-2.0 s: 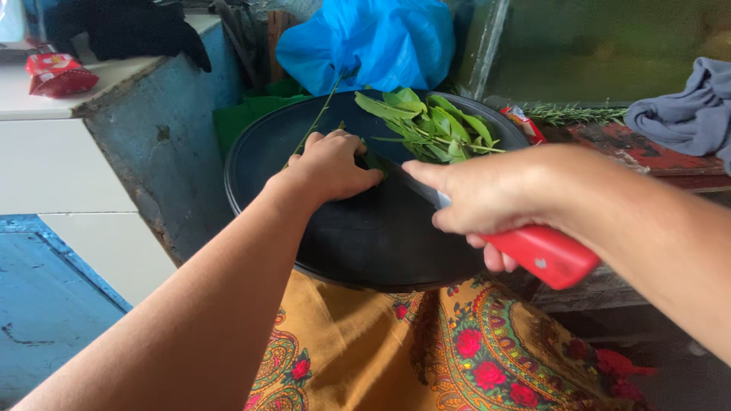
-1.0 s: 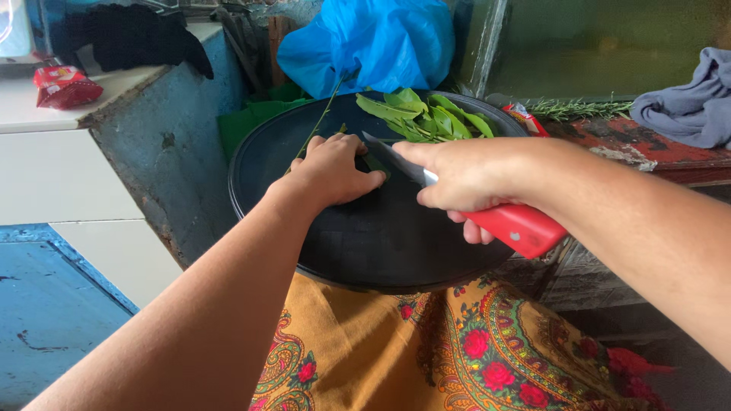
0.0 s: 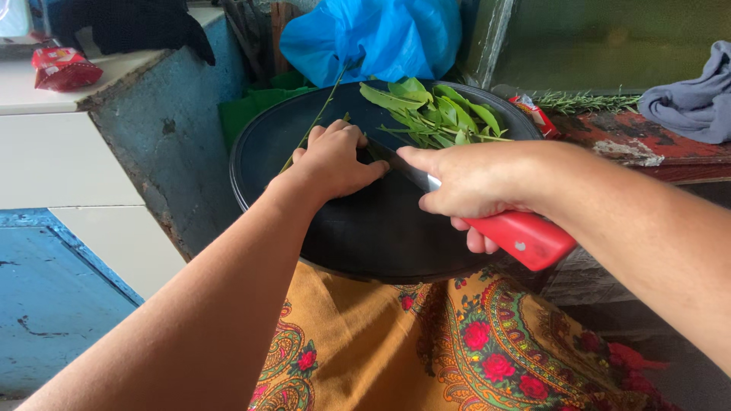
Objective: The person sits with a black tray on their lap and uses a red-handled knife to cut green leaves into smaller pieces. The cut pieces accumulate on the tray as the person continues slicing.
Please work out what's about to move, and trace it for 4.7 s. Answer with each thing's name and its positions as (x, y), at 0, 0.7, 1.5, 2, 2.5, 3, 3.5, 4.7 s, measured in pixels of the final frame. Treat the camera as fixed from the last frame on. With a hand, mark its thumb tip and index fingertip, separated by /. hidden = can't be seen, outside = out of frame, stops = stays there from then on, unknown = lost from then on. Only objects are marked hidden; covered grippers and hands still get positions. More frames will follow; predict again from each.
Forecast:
red-handled knife: (489, 224) (455, 197) (530, 267) (489, 224) (466, 203) (520, 262) (524, 251) (457, 214)
right hand: (426, 205)/(404, 145) (410, 187)/(389, 132) (468, 236)/(426, 168) (437, 209)/(407, 149) (418, 194)/(396, 136) (467, 234)/(427, 165) (466, 223)/(428, 159) (412, 195)/(394, 137)

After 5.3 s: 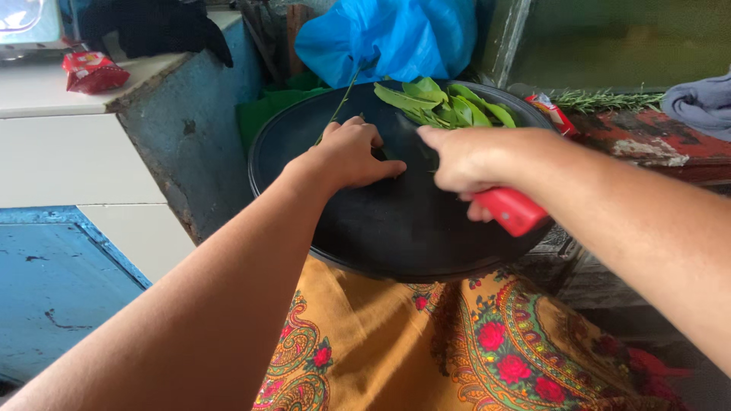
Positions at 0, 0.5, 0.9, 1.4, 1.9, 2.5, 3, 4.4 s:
red-handled knife: (488, 198) (493, 221) (497, 226) (498, 190) (478, 176) (536, 246) (527, 237) (546, 261)
right hand: (453, 178)/(422, 123) (437, 201)/(422, 140) (445, 208)/(423, 146) (448, 191)/(417, 135) (425, 182)/(401, 127) (469, 228)/(437, 162) (471, 218)/(431, 155) (482, 227)/(438, 162)

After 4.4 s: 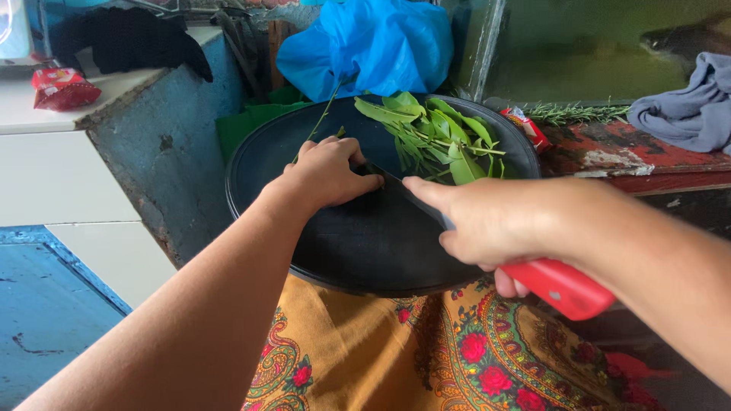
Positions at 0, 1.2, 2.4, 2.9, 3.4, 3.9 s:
red-handled knife: (520, 269) (552, 189) (517, 213) (489, 242) (483, 238) (471, 231)
left hand: (382, 188)/(358, 168) (375, 163)/(370, 160) (357, 180)/(363, 172) (368, 182)/(365, 173) (363, 185)/(370, 173) (371, 188)/(362, 178)
right hand: (457, 239)/(414, 174) (490, 165)/(489, 101) (453, 182)/(453, 123) (425, 222)/(410, 167) (423, 221)/(412, 166) (419, 220)/(404, 163)

